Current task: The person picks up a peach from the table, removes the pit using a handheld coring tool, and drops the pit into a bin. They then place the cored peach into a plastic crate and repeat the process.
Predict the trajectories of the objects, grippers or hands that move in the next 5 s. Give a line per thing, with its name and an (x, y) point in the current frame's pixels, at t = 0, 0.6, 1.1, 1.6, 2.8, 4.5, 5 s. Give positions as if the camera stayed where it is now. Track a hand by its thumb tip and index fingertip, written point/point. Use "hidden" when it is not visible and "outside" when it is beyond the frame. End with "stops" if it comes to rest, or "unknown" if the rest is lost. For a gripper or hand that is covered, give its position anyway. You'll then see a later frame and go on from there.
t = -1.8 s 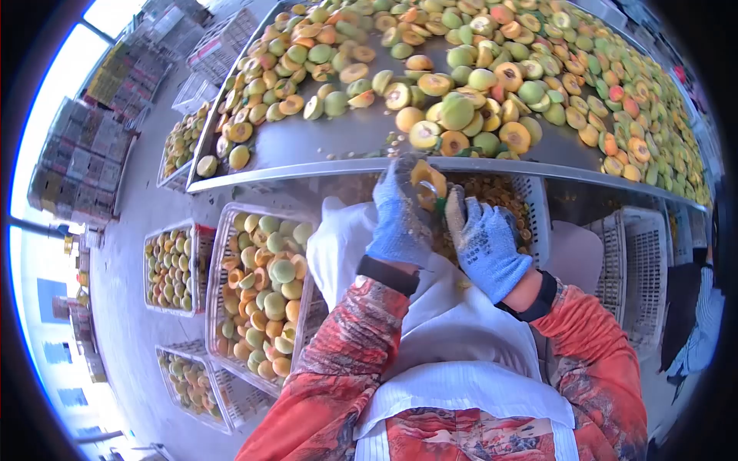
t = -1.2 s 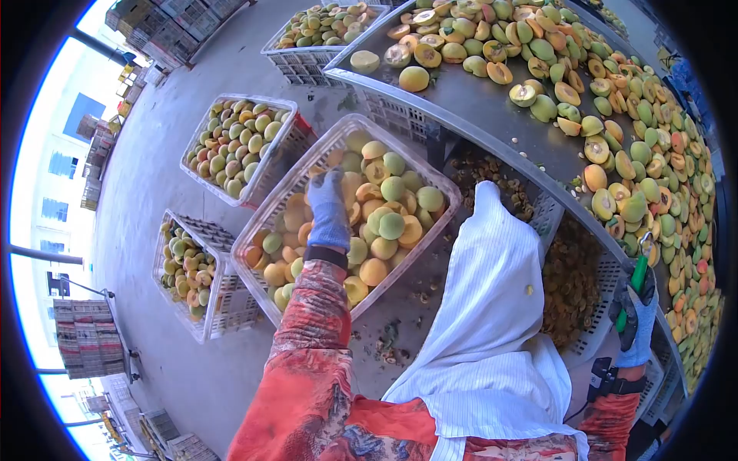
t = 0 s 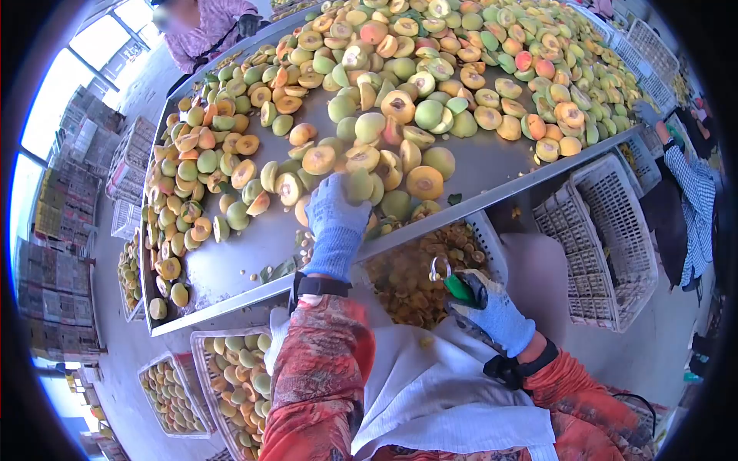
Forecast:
green-handled coring tool: (454, 285) (412, 320) (388, 346) (421, 381) (353, 350) (463, 281) (369, 336)
large yellow-green peach half: (356, 187) (365, 300) (364, 356) (363, 346) (323, 328) (367, 313) (346, 323)
left hand: (367, 205)/(347, 180) (371, 324)/(351, 277) (342, 354)/(351, 323) (359, 352)/(346, 318) (301, 323)/(305, 296) (362, 316)/(361, 286) (304, 314)/(321, 288)
right hand: (450, 304)/(456, 276) (405, 307)/(398, 294) (391, 366)/(408, 340) (384, 374)/(394, 379) (374, 379)/(365, 345) (459, 296)/(464, 272) (389, 350)/(381, 329)

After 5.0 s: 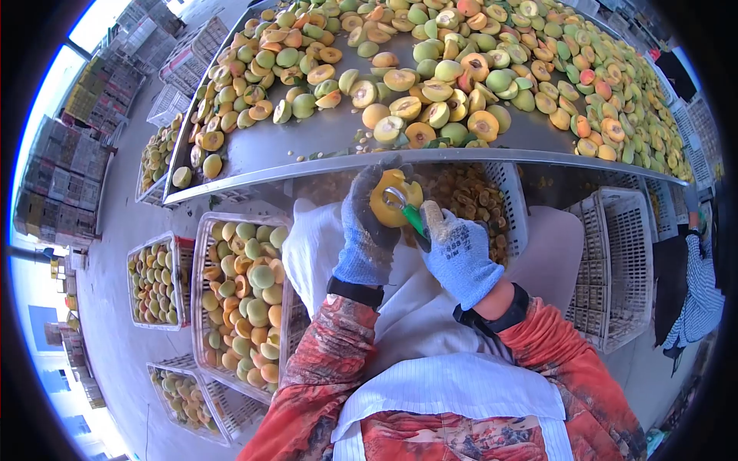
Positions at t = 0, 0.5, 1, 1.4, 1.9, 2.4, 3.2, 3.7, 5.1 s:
green-handled coring tool: (412, 216) (371, 232) (278, 221) (388, 200) (475, 211) (485, 213) (410, 192) (413, 227) (422, 229)
large yellow-green peach half: (394, 198) (327, 227) (215, 283) hidden hidden hidden hidden hidden hidden
pale green peach half: (389, 129) (389, 129) (389, 129) (389, 129) (389, 129) (399, 130) (369, 173) (383, 214) (397, 204)
left hand: (364, 171)/(385, 157) (320, 212)/(323, 197) (197, 274)/(201, 266) (216, 323)/(205, 312) (391, 126)/(372, 116) (402, 139)/(397, 115) (334, 147)/(367, 138) (385, 211)/(391, 184) (397, 170)/(401, 164)
right hand: (425, 236)/(426, 211) (376, 247)/(372, 224) (279, 247)/(277, 231) (374, 221)/(382, 201) (468, 227)/(477, 206) (478, 230)/(484, 208) (415, 221)/(424, 184) (410, 255)/(429, 231) (415, 277)/(419, 250)

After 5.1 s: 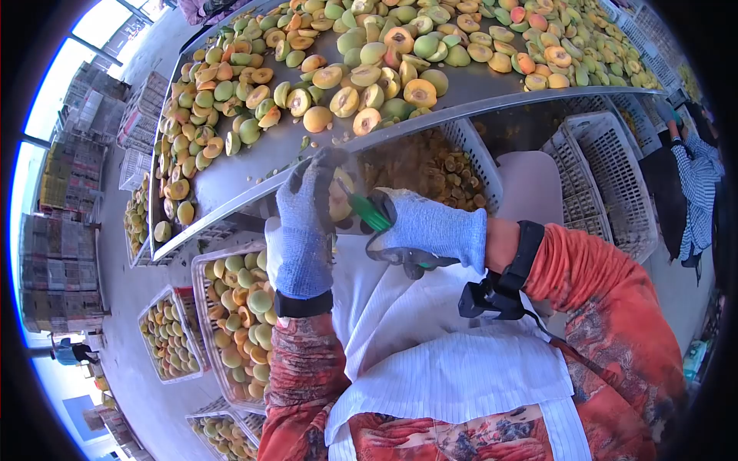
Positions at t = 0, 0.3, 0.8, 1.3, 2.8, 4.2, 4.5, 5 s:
green-handled coring tool: (367, 211) (358, 217) (356, 202) (370, 193) (422, 168) (409, 180) (419, 165) (388, 184)
pale green peach half: (340, 195) (335, 193) (337, 171) (354, 166) (395, 172) (365, 136) (225, 255) hidden
left hand: (325, 163)/(330, 157) (327, 167)/(333, 155) (315, 147)/(322, 140) (347, 136)/(349, 129) (364, 147)/(386, 141) (333, 119)/(349, 113) (218, 254)/(214, 240) (222, 295)/(214, 294)
right hand: (371, 259)/(374, 232) (359, 253)/(366, 219) (360, 238)/(360, 208) (371, 233)/(370, 198) (415, 176)/(412, 173) (402, 213)/(397, 185) (415, 186)/(417, 174) (382, 201)/(386, 188)

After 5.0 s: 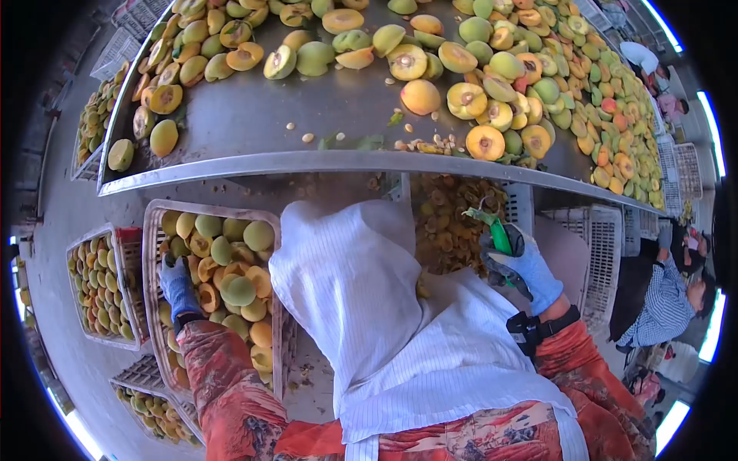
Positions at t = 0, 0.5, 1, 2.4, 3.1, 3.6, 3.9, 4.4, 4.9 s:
green-handled coring tool: (499, 236) (452, 285) (533, 236) (496, 324) (498, 293) (527, 283) (552, 279) (554, 223) (531, 258)
yellow peach half: (466, 100) (466, 100) (468, 99) (488, 332) (492, 264) (524, 245) (532, 221) (534, 201) (522, 237)
left hand: (179, 257)/(168, 252) (191, 212)/(190, 190) (472, 107)/(454, 77) (495, 317)/(502, 290) (493, 237)/(482, 205) (534, 215)/(518, 185) (541, 192)/(530, 177) (531, 173)/(538, 167) (531, 233)/(519, 199)
right hand: (488, 254)/(489, 236) (457, 300)/(453, 287) (528, 249)/(528, 235) (502, 347)/(503, 321) (495, 325)/(496, 288) (525, 327)/(507, 298) (560, 320)/(525, 293) (553, 244)/(555, 227) (522, 279)/(532, 243)

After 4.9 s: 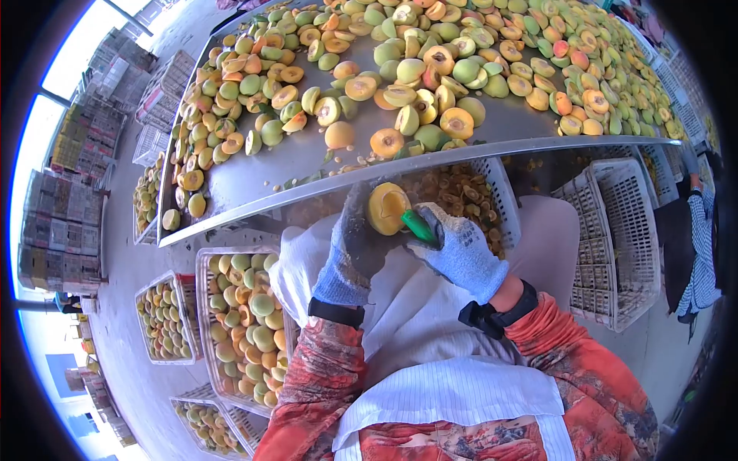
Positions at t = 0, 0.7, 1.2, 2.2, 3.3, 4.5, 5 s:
green-handled coring tool: (417, 226) (307, 254) (271, 247) (488, 199) (393, 255) (471, 201) (494, 195)
yellow peach half: (389, 209) (266, 241) (245, 264) hidden hidden hidden hidden
orange peach half: (386, 143) (386, 143) (386, 143) (392, 140) (364, 208) hidden hidden
left hand: (378, 202)/(386, 180) (241, 236)/(256, 209) (231, 253)/(231, 245) (396, 145)/(384, 125) (355, 191)/(354, 178) (320, 145)/(317, 142) (406, 114)/(394, 96)
right hand: (411, 246)/(415, 212) (304, 278)/(304, 255) (270, 273)/(271, 252) (478, 216)/(487, 190) (387, 239)/(385, 272) (480, 179)/(457, 214) (497, 188)/(484, 207)

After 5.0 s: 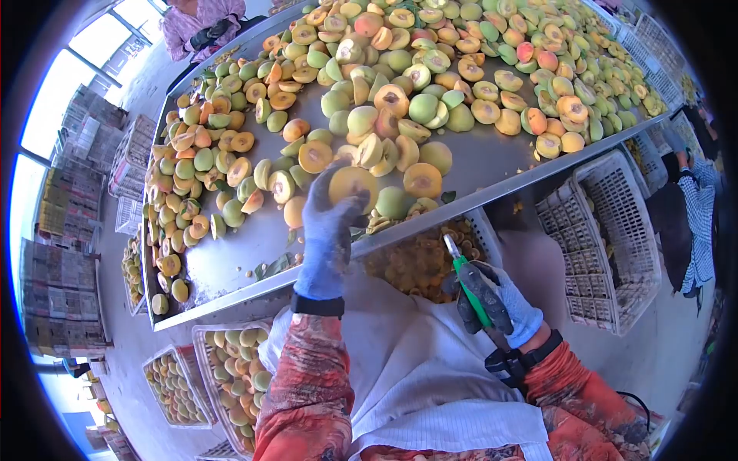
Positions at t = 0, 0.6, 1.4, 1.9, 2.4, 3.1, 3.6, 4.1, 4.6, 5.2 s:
green-handled coring tool: (465, 277) (363, 343) (361, 345) (360, 357) (376, 355) (442, 314) (405, 301) (398, 308) (406, 301) (438, 291)
yellow-green peach half: (353, 188) (324, 343) (332, 326) (330, 336) (351, 315) (364, 300) (303, 319) (243, 422) hidden hidden
yellow peach half: hidden (345, 184) (345, 184) (345, 184) (345, 184) (345, 184) (345, 184) (345, 184) (345, 184) (317, 200)
left hand: (356, 196)/(341, 172) (282, 331)/(315, 300) (305, 320)/(308, 299) (306, 328)/(301, 303) (340, 291)/(344, 283) (340, 279)/(370, 271) (283, 324)/(294, 284) (253, 418)/(238, 417) (217, 364)/(206, 358) (317, 209)/(312, 187)
right hand: (466, 271)/(455, 289) (367, 367)/(376, 337) (369, 367)/(371, 326) (368, 384)/(367, 353) (377, 391)/(371, 369) (440, 348)/(412, 328) (402, 318)/(400, 297) (389, 314)/(389, 298) (404, 314)/(400, 299) (435, 308)/(435, 285)

